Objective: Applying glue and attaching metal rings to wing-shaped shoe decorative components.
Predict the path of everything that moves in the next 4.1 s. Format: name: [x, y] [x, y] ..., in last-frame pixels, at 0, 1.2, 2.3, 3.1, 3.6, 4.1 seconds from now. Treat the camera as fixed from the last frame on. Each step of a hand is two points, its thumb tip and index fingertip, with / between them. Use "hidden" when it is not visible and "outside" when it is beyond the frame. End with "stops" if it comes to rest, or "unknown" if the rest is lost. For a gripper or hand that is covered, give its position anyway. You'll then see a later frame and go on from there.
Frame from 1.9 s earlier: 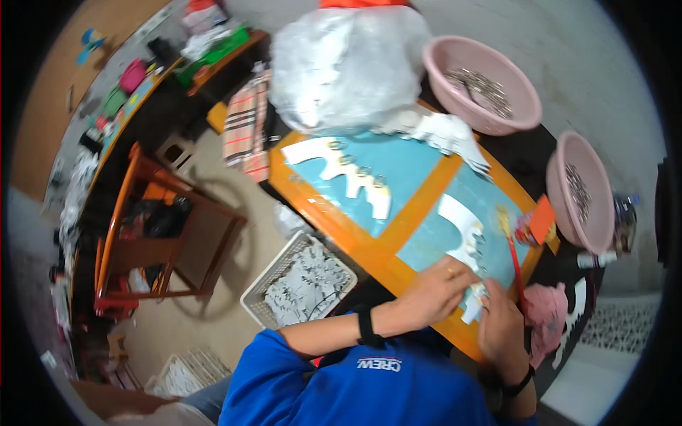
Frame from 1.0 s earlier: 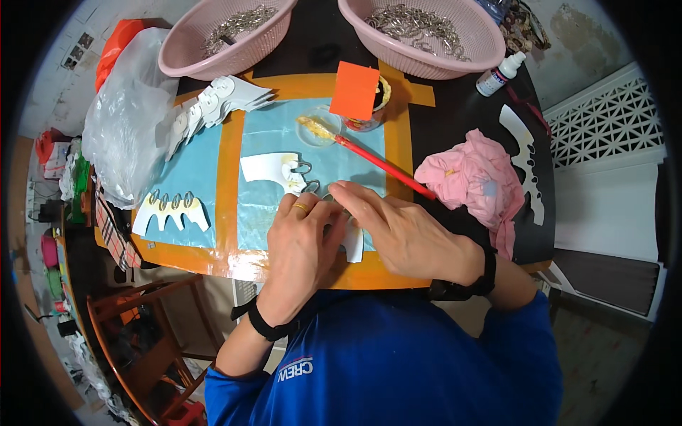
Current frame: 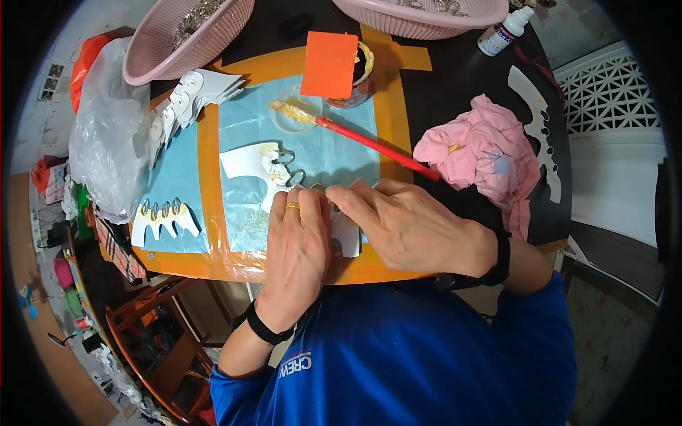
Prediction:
white wing-shaped shoe piece with metal rings: [276, 181] [258, 158] [270, 166] [281, 159] [272, 159] [267, 163]
left hand: [321, 214]/[319, 199] [316, 203]/[299, 185] [310, 221]/[323, 178] [332, 225]/[338, 213] [338, 218]/[337, 203] [330, 216]/[332, 207]
right hand: [362, 229]/[338, 185] [364, 236]/[352, 212] [360, 239]/[352, 217] [366, 219]/[365, 212] [361, 221]/[361, 218] [352, 222]/[361, 216]

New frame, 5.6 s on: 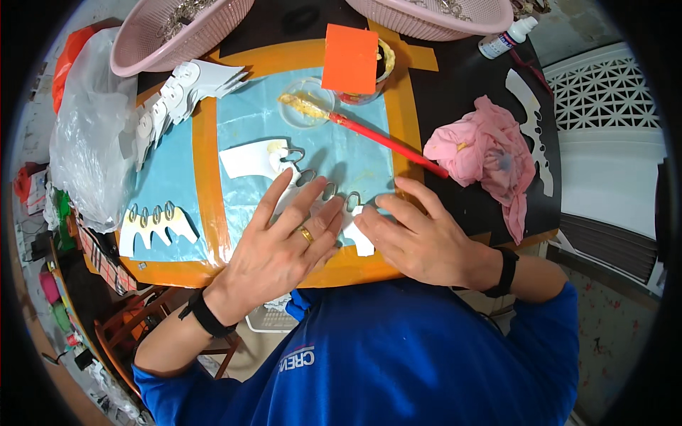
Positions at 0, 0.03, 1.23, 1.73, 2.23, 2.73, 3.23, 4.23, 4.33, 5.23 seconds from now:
white wing-shaped shoe piece with metal rings: [281, 177] [280, 176] [285, 178] [284, 173] [286, 173] [287, 178] [290, 188] [296, 190] [300, 189] [329, 227]
left hand: [326, 246]/[332, 220] [326, 248]/[331, 222] [324, 249]/[339, 223] [338, 244]/[344, 223] [340, 240]/[346, 217] [329, 244]/[342, 223] [327, 258]/[343, 224] [281, 149]/[265, 120] [284, 146]/[267, 128] [311, 174]/[295, 178]
right hand: [382, 243]/[371, 219] [383, 243]/[371, 219] [381, 241]/[365, 225] [429, 140]/[417, 122] [492, 109]/[489, 101] [590, 242]/[596, 240] [583, 217]/[576, 213] [353, 210]/[345, 191] [358, 213]/[346, 201] [340, 192]/[345, 176]

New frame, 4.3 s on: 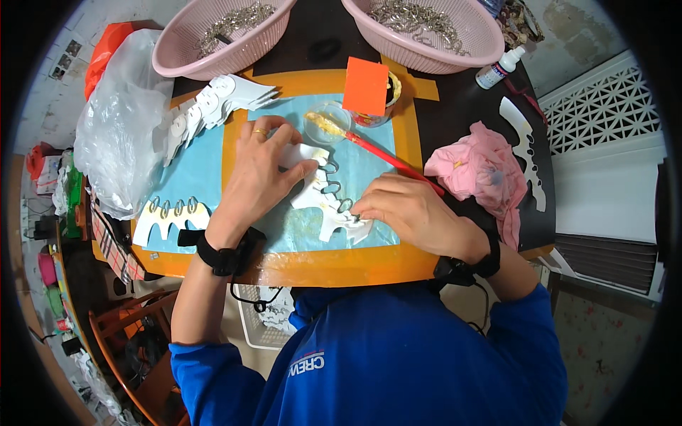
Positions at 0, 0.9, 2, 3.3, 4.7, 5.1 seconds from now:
white wing-shaped shoe piece with metal rings: [318, 196] [342, 227] [348, 238] [365, 213] [364, 211] [360, 197]
left hand: [306, 159]/[292, 142] [329, 180]/[315, 184] [352, 213]/[318, 202] [321, 198]/[339, 150] [372, 193]/[349, 135] [334, 152]/[348, 141]
right hand: [367, 219]/[357, 208] [353, 197]/[358, 181] [351, 205]/[360, 174] [362, 195]/[375, 200] [360, 178]/[362, 198] [367, 188]/[372, 193]

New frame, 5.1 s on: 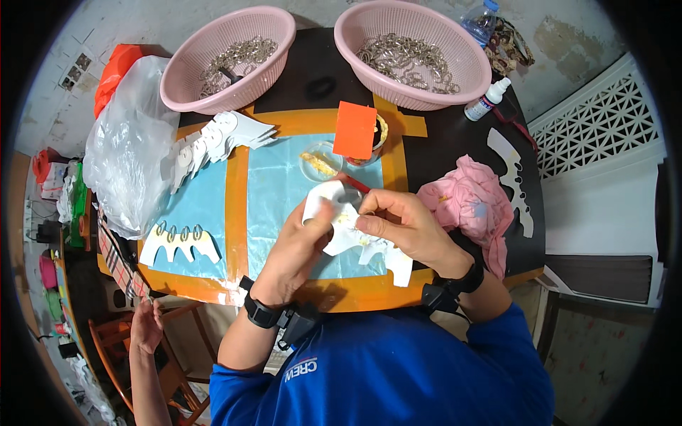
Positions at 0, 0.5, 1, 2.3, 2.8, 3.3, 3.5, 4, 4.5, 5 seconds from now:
white wing-shaped shoe piece with metal rings: [350, 232] [336, 218] [339, 211] [326, 220] [329, 225] [327, 219] [320, 214] [331, 232] [334, 224] [338, 220]
left hand: [325, 192]/[340, 178] [341, 222]/[298, 175] [339, 229]/[305, 183] [337, 237]/[304, 199] [341, 243]/[307, 199] [332, 234]/[304, 202] [324, 226]/[297, 198] [331, 225]/[324, 203] [313, 207]/[298, 185] [343, 226]/[312, 199]
right hand: [355, 225]/[361, 228] [352, 216]/[347, 217] [357, 226]/[360, 212] [345, 233]/[348, 226] [346, 236]/[354, 227] [346, 227]/[353, 223] [370, 197]/[378, 179] [334, 226]/[337, 215] [336, 217]/[340, 207] [339, 215]/[345, 206]

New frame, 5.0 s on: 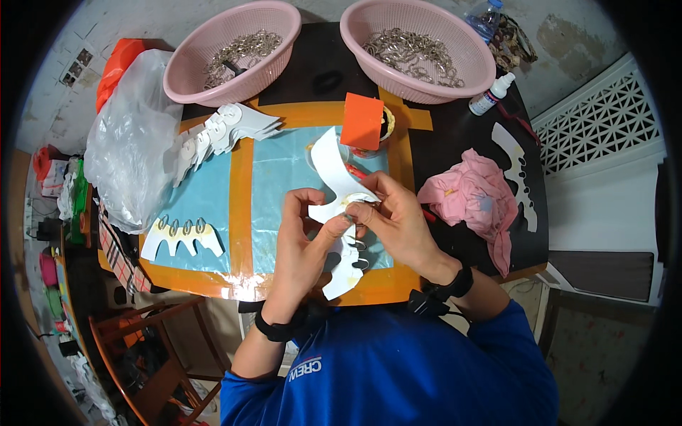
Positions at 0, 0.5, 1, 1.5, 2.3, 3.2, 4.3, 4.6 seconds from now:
white wing-shaped shoe piece with metal rings: [345, 211] [351, 208] [351, 205] [326, 205] [330, 218] [335, 217] [339, 218] [343, 220]
left hand: [351, 217]/[319, 190] [344, 207]/[332, 177] [364, 226]/[364, 217] [325, 194]/[339, 195] [339, 227]/[339, 218] [346, 229]/[344, 219] [349, 238]/[342, 227] [352, 244]/[343, 241]
right hand: [347, 206]/[352, 197] [359, 197]/[351, 183] [359, 195]/[362, 188] [345, 228]/[347, 218] [353, 217]/[354, 207] [360, 218]/[360, 203] [357, 223]/[356, 187] [356, 230]/[354, 189]

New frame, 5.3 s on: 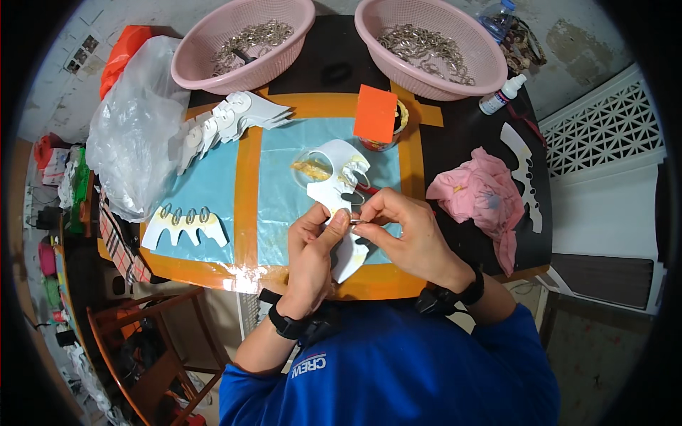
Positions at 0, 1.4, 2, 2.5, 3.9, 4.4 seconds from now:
white wing-shaped shoe piece with metal rings: [339, 207] [344, 204] [352, 212] [349, 211] [338, 201] [333, 196]
left hand: [345, 211]/[354, 210] [357, 208]/[337, 174] [343, 199]/[341, 184] [351, 207]/[335, 180] [360, 219]/[337, 182] [349, 207]/[337, 180]
right hand: [356, 228]/[369, 218] [364, 226]/[377, 215] [371, 222]/[379, 214] [366, 225]/[374, 216] [361, 227]/[369, 222] [371, 213]/[370, 221]

